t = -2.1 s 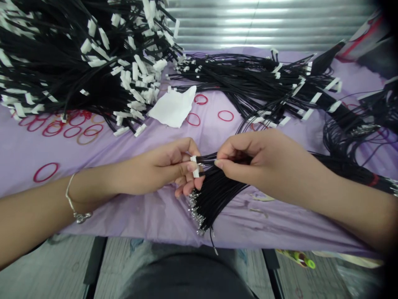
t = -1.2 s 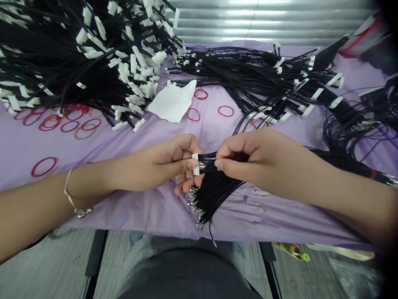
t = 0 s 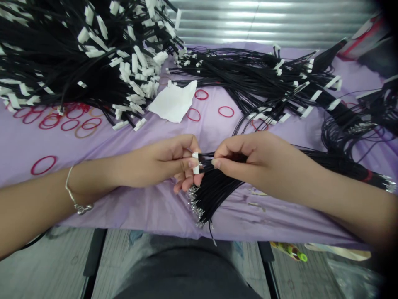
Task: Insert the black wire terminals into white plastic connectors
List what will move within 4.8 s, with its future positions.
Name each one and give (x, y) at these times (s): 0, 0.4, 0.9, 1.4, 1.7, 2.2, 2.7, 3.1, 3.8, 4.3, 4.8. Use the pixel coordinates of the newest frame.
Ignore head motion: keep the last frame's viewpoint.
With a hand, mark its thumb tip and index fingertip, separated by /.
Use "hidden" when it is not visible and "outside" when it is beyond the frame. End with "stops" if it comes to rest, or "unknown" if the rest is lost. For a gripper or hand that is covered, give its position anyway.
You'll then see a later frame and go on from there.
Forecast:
white plastic connector with black wires: (196, 164) (196, 164) (197, 166) (193, 142) (193, 143) (190, 144) (189, 144) (190, 148) stops
black wire with metal terminal: hidden hidden hidden (208, 167) (207, 166) (215, 144) (216, 141) (217, 145) (215, 152) (214, 147) (205, 155)
left hand: (201, 163)/(197, 162) (204, 167)/(195, 165) (206, 170)/(195, 166) (199, 138)/(192, 144) (199, 141)/(194, 145) (200, 141)/(195, 145) (198, 136)/(193, 144) (197, 141)/(194, 149) (198, 142)/(196, 149) (199, 143)/(198, 149) (199, 146)/(197, 152)
right hand: (218, 165)/(221, 176) (213, 164)/(214, 176) (210, 165)/(210, 180) (216, 165)/(215, 170) (215, 163)/(213, 170) (220, 146)/(224, 157) (225, 145)/(230, 155) (226, 148)/(232, 158) (228, 154)/(232, 163) (224, 150)/(227, 161) (211, 156)/(209, 160)

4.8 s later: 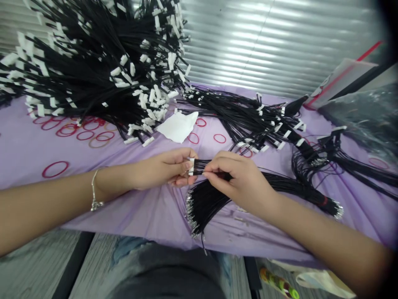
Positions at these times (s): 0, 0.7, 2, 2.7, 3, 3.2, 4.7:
white plastic connector with black wires: (192, 167) (192, 167) (192, 165) (191, 165) (191, 164) (190, 158) (192, 162)
black wire with metal terminal: (202, 173) (196, 171) (203, 168) (202, 170) (201, 169) (204, 161) (211, 166)
left hand: (198, 164)/(196, 169) (200, 163)/(196, 168) (200, 163)/(197, 167) (200, 161)/(195, 165) (200, 159)/(196, 164) (197, 154)/(193, 160) (200, 159)/(196, 163)
right hand: (207, 174)/(205, 177) (197, 172)/(195, 174) (210, 170)/(212, 177) (208, 172)/(212, 179) (204, 169)/(204, 174) (211, 169)/(209, 164) (217, 167)/(218, 175)

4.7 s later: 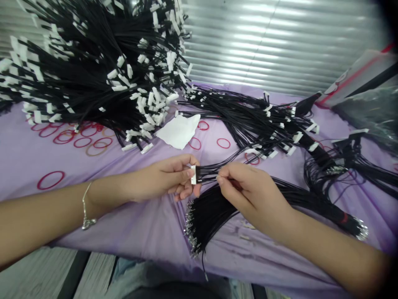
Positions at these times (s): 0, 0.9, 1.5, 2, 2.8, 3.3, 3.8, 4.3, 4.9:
white plastic connector with black wires: (193, 174) (193, 173) (193, 176) (195, 177) (205, 170) (203, 158) (195, 182) stops
black wire with metal terminal: (214, 178) (212, 181) (212, 177) (202, 182) hidden hidden hidden hidden hidden
left hand: (201, 171)/(197, 175) (199, 170)/(199, 174) (200, 172)/(199, 175) (203, 174)/(203, 176) (204, 177)/(206, 164) (198, 163)/(202, 163) (202, 184)/(205, 192) (206, 185)/(211, 190) (205, 185)/(210, 191)
right hand: (221, 179)/(222, 188) (218, 182)/(221, 191) (218, 177)/(219, 185) (207, 185)/(205, 192) (214, 186)/(208, 179) (219, 184)/(217, 184) (222, 182)/(222, 190) (223, 181)/(224, 191) (220, 182)/(219, 189)

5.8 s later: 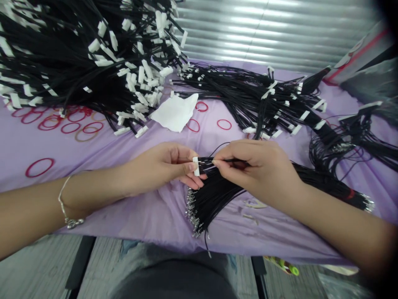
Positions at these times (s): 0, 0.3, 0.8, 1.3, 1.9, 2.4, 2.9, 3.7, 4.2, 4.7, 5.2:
pair of black wires with metal terminals: (212, 162) (209, 161) (207, 163) (202, 164) (203, 165) (204, 166) (210, 168) (208, 164) (208, 164) (208, 168) (207, 168)
left hand: (205, 169)/(210, 175) (205, 170)/(210, 175) (203, 170)/(209, 176) (206, 170)/(205, 177) (206, 170)/(202, 177) (200, 166)/(201, 173) (203, 168)/(205, 174) stops
right hand: (219, 163)/(216, 169) (216, 164)/(214, 172) (215, 165)/(213, 175) (209, 167)/(207, 174) (208, 167)/(207, 174) (210, 169)/(210, 174) (216, 168)/(216, 177) (214, 166)/(214, 176) (214, 166)/(215, 174) (213, 170)/(215, 176) (213, 169)/(215, 176)

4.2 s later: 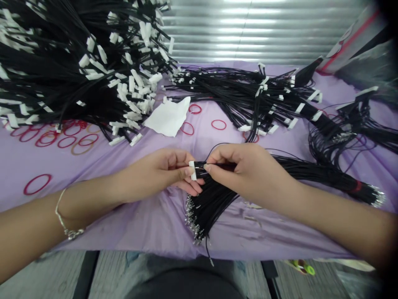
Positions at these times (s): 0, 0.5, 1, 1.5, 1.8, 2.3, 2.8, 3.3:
white plastic connector with black wires: (193, 170) (194, 173) (192, 174) (192, 167) (188, 162) (188, 167) (189, 168) (190, 170)
black wire with metal terminal: hidden hidden hidden hidden (198, 186) (204, 165) (201, 166) (202, 169)
left hand: (200, 172)/(202, 178) (202, 175)/(203, 181) (200, 175)/(201, 180) (198, 169)/(197, 172) (193, 165)/(190, 169) (198, 170)/(197, 174) (198, 171)/(202, 177) (198, 172)/(202, 178)
right hand: (209, 168)/(211, 177) (209, 172)/(211, 179) (208, 171)/(210, 179) (208, 174)/(206, 168) (209, 194)/(208, 200) (210, 168)/(213, 175) (209, 168)/(208, 173) (209, 170)/(211, 179)

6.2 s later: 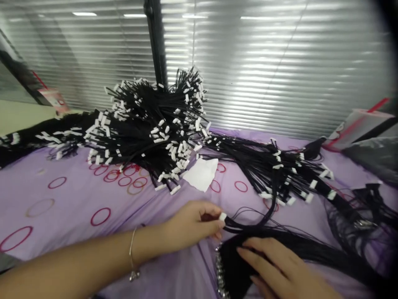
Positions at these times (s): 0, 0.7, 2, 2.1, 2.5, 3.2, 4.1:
white plastic connector with black wires: (223, 218) (222, 221) (222, 227) stops
black wire with metal terminal: hidden (235, 253) (234, 237) (235, 232) (239, 235) (234, 233) (235, 230)

